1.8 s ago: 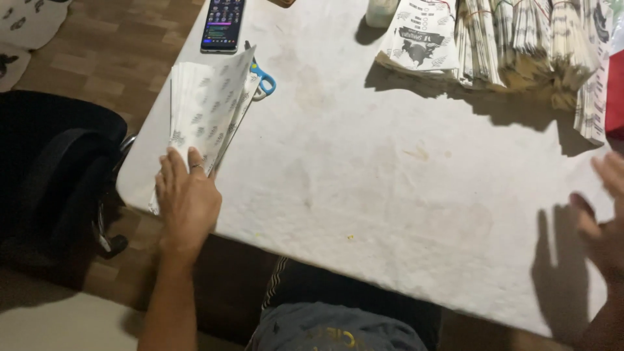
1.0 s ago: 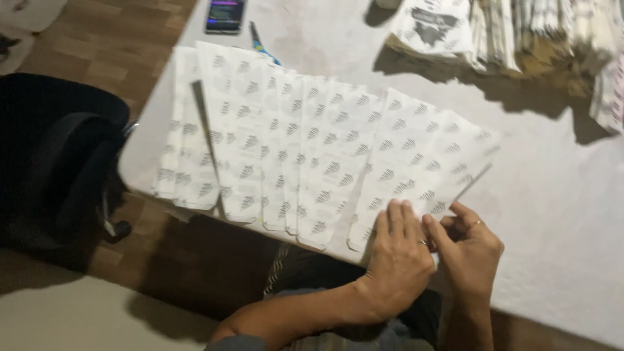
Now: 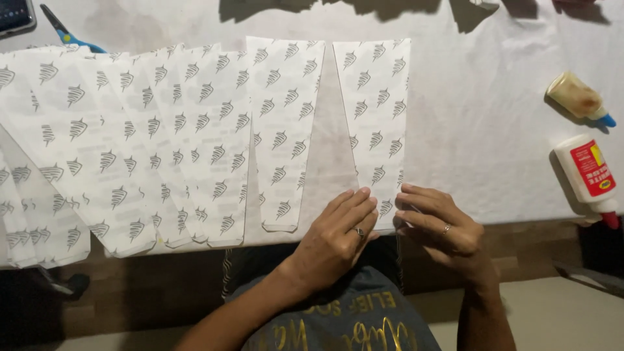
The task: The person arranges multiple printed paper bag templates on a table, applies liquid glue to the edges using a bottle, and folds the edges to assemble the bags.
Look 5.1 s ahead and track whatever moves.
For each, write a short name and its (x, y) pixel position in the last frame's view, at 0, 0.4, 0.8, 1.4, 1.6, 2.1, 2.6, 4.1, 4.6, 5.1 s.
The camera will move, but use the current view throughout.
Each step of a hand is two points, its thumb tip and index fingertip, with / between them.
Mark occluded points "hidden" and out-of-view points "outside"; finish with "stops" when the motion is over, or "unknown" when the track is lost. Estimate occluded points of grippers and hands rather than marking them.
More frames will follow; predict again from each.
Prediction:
printed white paper bag: (375, 127) (376, 128) (375, 135) (376, 132) (377, 132) (379, 135) (380, 135) (513, 125) stops
printed white paper bag: (283, 129) (283, 129) (283, 129) (283, 129) (283, 129) (283, 129) (283, 129) (342, 135) stops
left hand: (377, 231)/(378, 215) (386, 227)/(378, 221) (379, 230)/(376, 230) (382, 226)/(377, 230) (371, 228)/(376, 228) (369, 227)/(378, 223) (371, 228)/(380, 226) (351, 209)/(346, 196) (354, 237)/(352, 230) (354, 232)/(347, 233)
right hand: (401, 232)/(398, 216) (398, 224)/(396, 220) (397, 238)/(398, 229) (394, 227)/(399, 226) (397, 226)/(400, 224) (397, 217)/(407, 212) (392, 216)/(410, 197) (371, 243)/(368, 232) (370, 238)/(369, 229) (367, 237)/(372, 229)

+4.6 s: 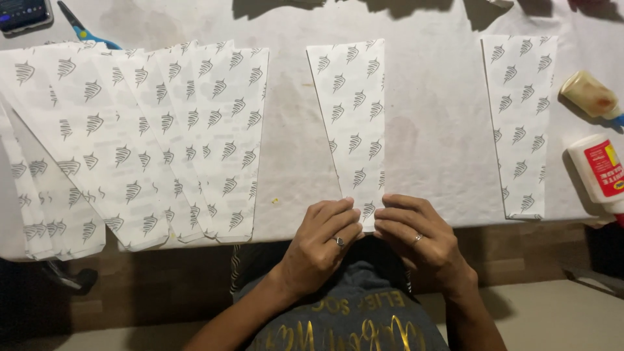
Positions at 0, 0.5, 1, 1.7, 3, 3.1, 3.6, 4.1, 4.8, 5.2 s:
printed white paper bag: (353, 129) (357, 128) (358, 127) (358, 128) (472, 127) stops
printed white paper bag: (233, 138) (233, 138) (233, 138) (233, 138) (215, 136) (213, 136) (336, 143) (354, 133) stops
left hand: (363, 232)/(361, 224) (363, 226)/(356, 227) (361, 221)/(357, 218) (350, 220)/(349, 210) (247, 178)/(192, 157) (247, 177)/(203, 154) (357, 188)/(353, 156) (355, 183)/(338, 159) (352, 233)/(353, 229) (356, 227)/(349, 230)
right hand: (380, 232)/(378, 223) (376, 231)/(381, 223) (377, 222)/(382, 220) (385, 209)/(391, 205) (456, 191)/(462, 191) (448, 192)/(454, 191) (371, 209)/(383, 196) (368, 240)/(374, 222) (381, 241)/(375, 229) (370, 226)/(375, 225)

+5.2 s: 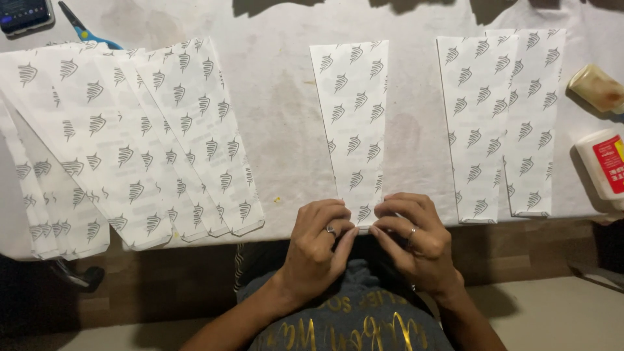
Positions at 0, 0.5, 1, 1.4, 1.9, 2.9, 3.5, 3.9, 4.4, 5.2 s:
printed white paper bag: (354, 129) (354, 129) (354, 131) (355, 132) (400, 130) (425, 129) stops
printed white paper bag: (205, 135) (205, 135) (205, 135) (205, 135) (205, 135) (205, 135) (201, 135) (317, 140) (379, 134) (384, 129)
printed white paper bag: hidden hidden hidden hidden hidden hidden hidden (277, 121) (300, 130) (303, 134)
printed white paper bag: hidden hidden hidden hidden hidden hidden hidden (248, 114) (267, 136) (267, 136)
left hand: (357, 227)/(350, 230) (340, 230)/(349, 226) (343, 227)/(353, 218) (348, 221)/(358, 206) (322, 214)/(324, 201) (224, 173)/(141, 162) (214, 173)/(136, 138) (317, 183)/(270, 135) (322, 182)/(295, 159) (381, 225)/(378, 225)
right hand: (372, 226)/(377, 225) (385, 222)/(385, 220) (383, 222)/(389, 199) (379, 172)/(394, 138) (417, 162)/(423, 153) (447, 162)/(459, 156) (429, 162)/(435, 157) (345, 171)/(355, 157) (406, 157)/(419, 154) (405, 243)/(398, 227)

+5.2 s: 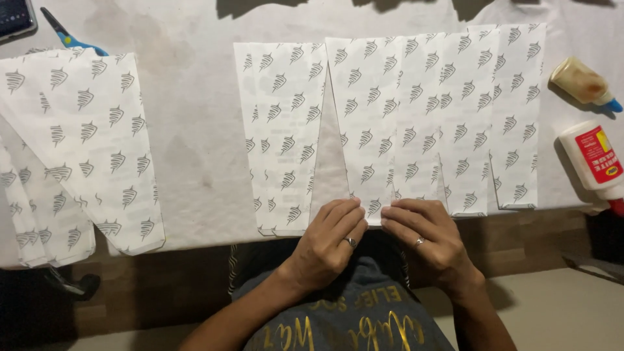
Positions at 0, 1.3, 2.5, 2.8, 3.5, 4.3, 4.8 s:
printed white paper bag: (288, 135) (284, 132) (322, 135) (323, 132) (318, 135) stops
printed white paper bag: (253, 135) (253, 135) (253, 135) (253, 135) (253, 135) (253, 135) (238, 140)
left hand: (368, 222)/(364, 222) (298, 174)/(265, 150) (317, 161)/(311, 162) (317, 159)/(314, 161) (330, 236)/(323, 226) (314, 224)/(319, 224) (290, 234)/(275, 214)
right hand: (391, 239)/(384, 224) (392, 223)/(383, 219) (388, 223)/(382, 218) (375, 227)/(374, 218) (341, 238)/(336, 226) (341, 222)/(339, 223) (342, 221)/(338, 224)

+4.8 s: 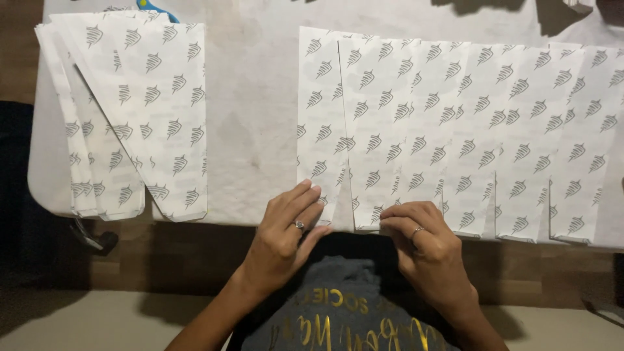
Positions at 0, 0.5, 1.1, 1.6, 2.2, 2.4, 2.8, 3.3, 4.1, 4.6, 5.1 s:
printed white paper bag: (320, 125) (321, 131) (321, 132) (319, 130) (316, 135) (314, 137) (316, 138) (319, 137) (323, 137) (329, 141) (329, 141)
printed white paper bag: (171, 119) (171, 119) (171, 119) (171, 119) (171, 119) (171, 119) (177, 122) (192, 118) (260, 120) (291, 128) (282, 132)
printed white paper bag: hidden hidden hidden hidden hidden hidden hidden (155, 110) (183, 113) stops
printed white paper bag: hidden hidden hidden hidden hidden hidden hidden (118, 112) (93, 134) stops
left hand: (332, 226)/(322, 204) (339, 230)/(332, 223) (323, 232)/(323, 226) (322, 227)/(319, 221) (313, 220)/(316, 219) (239, 207)/(253, 197) (214, 164)/(141, 156) (208, 160)/(164, 154) (248, 159)/(225, 145) (279, 174)/(262, 161) (276, 216)/(263, 205)
right hand: (388, 223)/(384, 225) (390, 224)/(384, 225) (356, 239)/(359, 226) (338, 228)/(342, 226) (346, 224)/(337, 225) (348, 222)/(338, 226) (345, 221)/(337, 225) (346, 222)/(338, 226) (349, 221)/(339, 226) (338, 225)/(327, 220) (291, 229)/(293, 230)

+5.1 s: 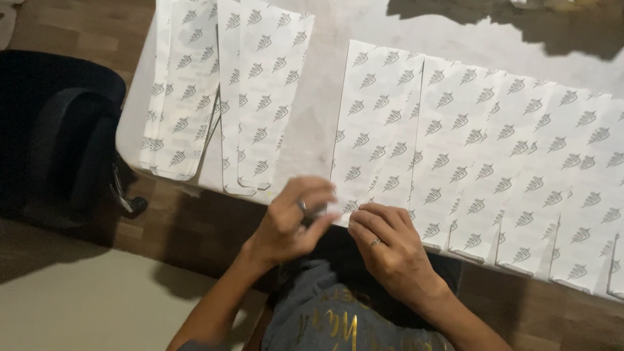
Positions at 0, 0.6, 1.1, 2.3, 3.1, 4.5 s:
printed white paper bag: (267, 99) (267, 99) (267, 99) (302, 104) (318, 128) (317, 128)
left hand: (339, 210)/(332, 197) (337, 222)/(335, 217) (338, 213)/(334, 215) (283, 146)/(277, 134) (301, 192)/(301, 182) (260, 186)/(265, 184)
right hand: (351, 226)/(353, 226) (352, 224)/(353, 225) (346, 216)/(353, 221) (364, 219)/(355, 223) (305, 212)/(306, 207) (320, 207)/(311, 214)

